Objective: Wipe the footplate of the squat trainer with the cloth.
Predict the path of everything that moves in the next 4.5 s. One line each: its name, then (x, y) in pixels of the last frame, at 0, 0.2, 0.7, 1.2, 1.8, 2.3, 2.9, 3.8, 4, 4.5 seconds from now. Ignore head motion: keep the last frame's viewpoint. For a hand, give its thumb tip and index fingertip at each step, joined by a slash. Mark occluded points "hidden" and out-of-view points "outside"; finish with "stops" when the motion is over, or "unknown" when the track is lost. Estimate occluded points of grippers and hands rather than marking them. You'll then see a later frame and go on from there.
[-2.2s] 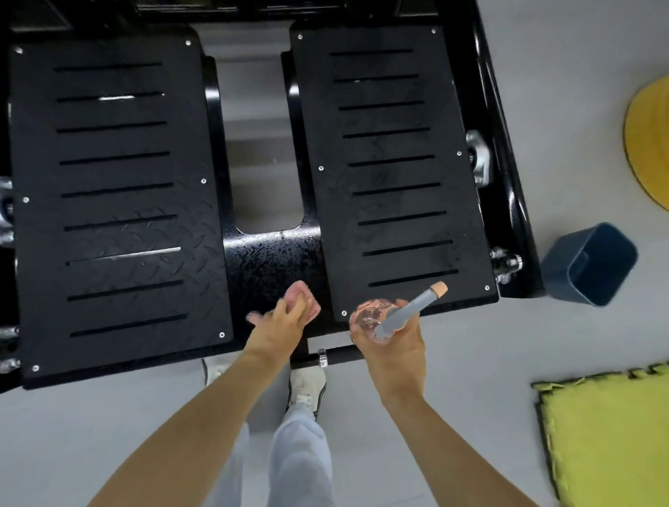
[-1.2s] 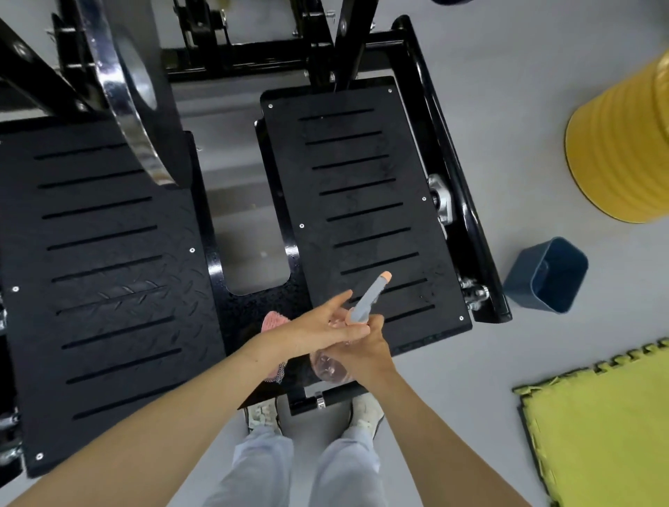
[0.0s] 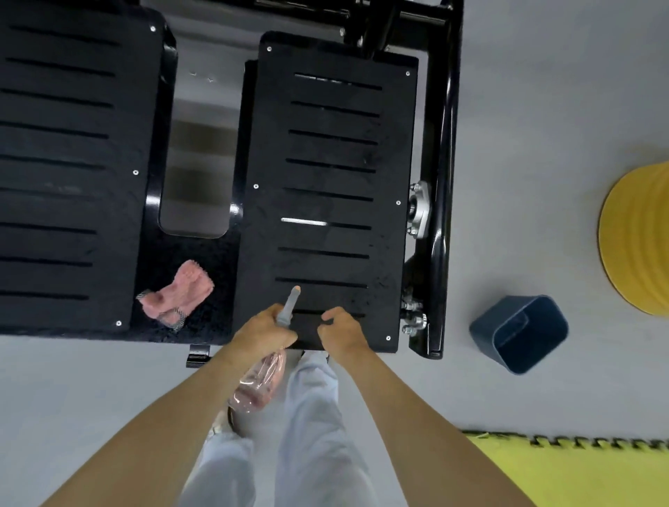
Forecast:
clear pink spray bottle: (264, 366) (230, 388) (214, 396) (313, 250) (352, 178) (366, 161) (296, 212) (136, 286) (82, 283) (97, 277)
left hand: (291, 342)/(293, 327) (263, 363)/(266, 348) (245, 371)/(255, 357) (327, 224)/(329, 201) (372, 153)/(383, 135) (378, 137)/(374, 131) (312, 182)/(314, 175) (156, 266)/(142, 271) (104, 266)/(87, 251) (133, 265)/(105, 260)
right hand: (325, 327)/(323, 314) (314, 349)/(311, 326) (292, 353)/(293, 333) (356, 281)/(352, 267) (385, 231)/(385, 214) (386, 194)/(389, 176) (363, 225)/(362, 214) (221, 306)/(222, 293) (171, 300)/(197, 276) (190, 290)/(189, 296)

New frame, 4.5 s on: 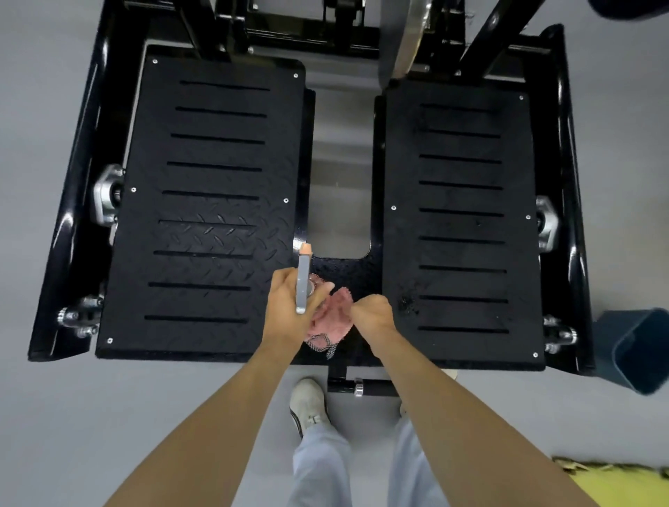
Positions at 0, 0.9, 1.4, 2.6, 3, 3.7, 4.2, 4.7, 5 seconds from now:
pink cloth: (332, 319) (410, 338) (539, 312) (509, 345) (514, 304) (536, 325) (500, 320) (504, 314) (521, 290)
left hand: (330, 282)/(316, 278) (338, 347)/(291, 340) (542, 324)/(539, 319) (504, 323)/(501, 326) (499, 309)/(490, 312) (532, 304)/(535, 308) (419, 298)/(423, 277) (436, 306)/(432, 298) (450, 284)/(456, 286)
right hand: (349, 309)/(357, 315) (423, 324)/(422, 329) (551, 288)/(534, 312) (543, 336)/(517, 315) (541, 318)/(540, 321) (549, 305)/(534, 304) (586, 309)/(575, 296) (581, 314)/(583, 309) (611, 289)/(621, 300)

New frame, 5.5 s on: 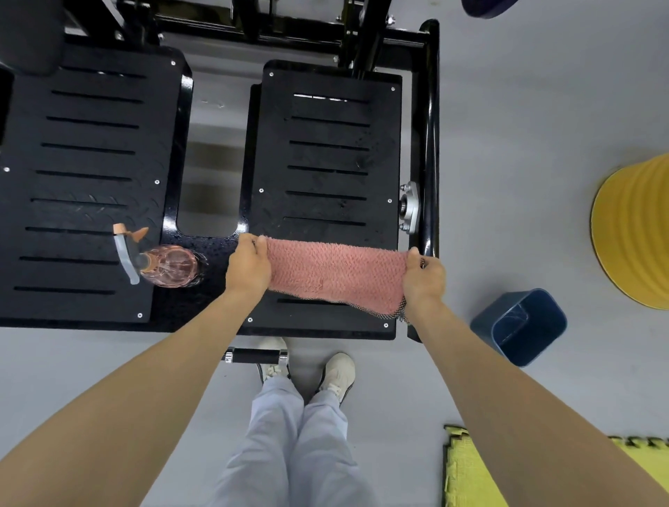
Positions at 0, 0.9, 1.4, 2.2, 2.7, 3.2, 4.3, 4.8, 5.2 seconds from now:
pink cloth: (334, 274) (351, 287) (342, 289) (372, 298) (338, 270) (326, 208) (286, 115) (285, 74) (275, 77)
left hand: (258, 234)/(259, 244) (352, 275)/(340, 246) (327, 269)/(329, 275) (375, 268)/(371, 280) (337, 246)/(337, 252) (331, 192)/(337, 194) (287, 106)/(284, 119) (285, 84)/(275, 71) (266, 89)/(263, 69)
right hand: (418, 248)/(411, 258) (346, 255)/(355, 267) (361, 273)/(353, 271) (386, 266)/(362, 278) (348, 248)/(334, 252) (332, 191)/(323, 188) (356, 131)/(360, 126) (372, 127)/(390, 104) (375, 122)/(394, 105)

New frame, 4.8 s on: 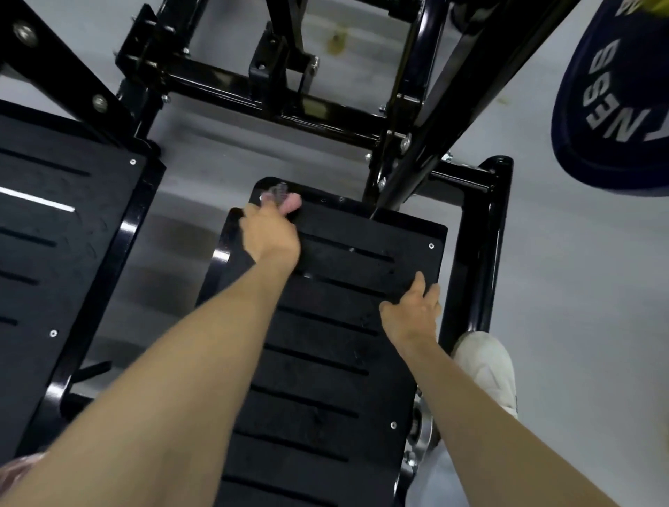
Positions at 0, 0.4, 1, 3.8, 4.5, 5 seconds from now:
pink cloth: (280, 203) (266, 202) (269, 207) (397, 266) (379, 280) (271, 243)
left hand: (276, 219)/(267, 195) (248, 219)/(252, 189) (245, 229)/(250, 192) (378, 296)/(394, 257) (356, 306)/(390, 269) (256, 285)/(274, 235)
right hand: (389, 304)/(423, 270) (395, 297)/(429, 272) (409, 308)/(437, 273) (459, 302)/(437, 303) (403, 317)/(430, 286) (347, 324)/(403, 282)

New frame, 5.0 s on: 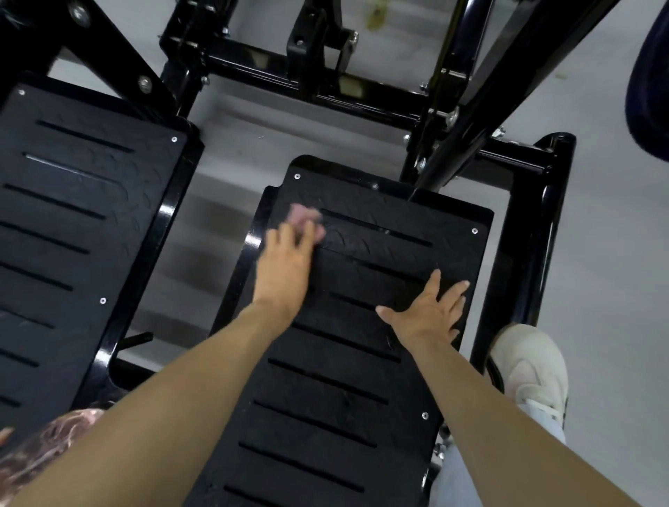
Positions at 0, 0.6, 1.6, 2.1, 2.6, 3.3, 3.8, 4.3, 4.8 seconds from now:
pink cloth: (304, 223) (346, 269) (355, 299) (380, 298) (419, 314) (459, 297) (430, 360) (391, 336) (390, 339)
left hand: (288, 264)/(307, 214) (319, 308)/(349, 264) (333, 329)/(365, 288) (352, 331)/(390, 291) (378, 332)/(423, 299) (419, 296)/(470, 277) (386, 354)/(441, 347) (346, 355)/(384, 323) (348, 367)/(383, 329)
right hand: (379, 309)/(440, 268) (389, 311)/(458, 284) (416, 353)/(451, 323) (462, 353)/(469, 340) (468, 358)/(458, 352) (486, 350)/(456, 353) (488, 355)/(455, 356) (451, 358)/(457, 355) (415, 368)/(460, 341)

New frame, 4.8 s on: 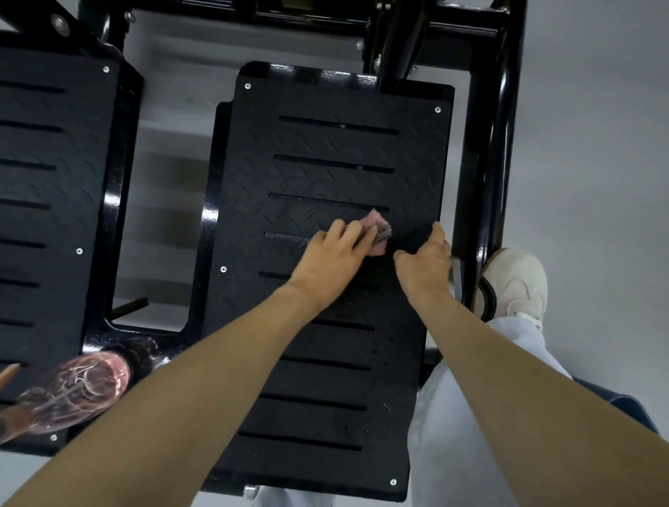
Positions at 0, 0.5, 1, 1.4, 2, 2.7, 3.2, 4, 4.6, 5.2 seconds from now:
pink cloth: (372, 232) (312, 218) (278, 216) (224, 232) (225, 236) (349, 248) (404, 227) (392, 297) (318, 272) (240, 270)
left hand: (337, 268)/(364, 223) (300, 255)/(310, 202) (276, 260)/(269, 203) (221, 276)/(210, 225) (237, 282)/(218, 231) (325, 296)/(344, 240) (374, 259)/(406, 217) (360, 292)/(407, 282) (288, 294)/(317, 255) (227, 313)/(228, 261)
right hand: (400, 252)/(438, 221) (377, 246)/(441, 224) (399, 251)/(442, 233) (408, 262)/(443, 243) (424, 262)/(428, 251) (458, 242)/(447, 244) (470, 236)/(449, 243) (457, 271)/(450, 267) (441, 304)/(429, 299) (420, 301)/(408, 306)

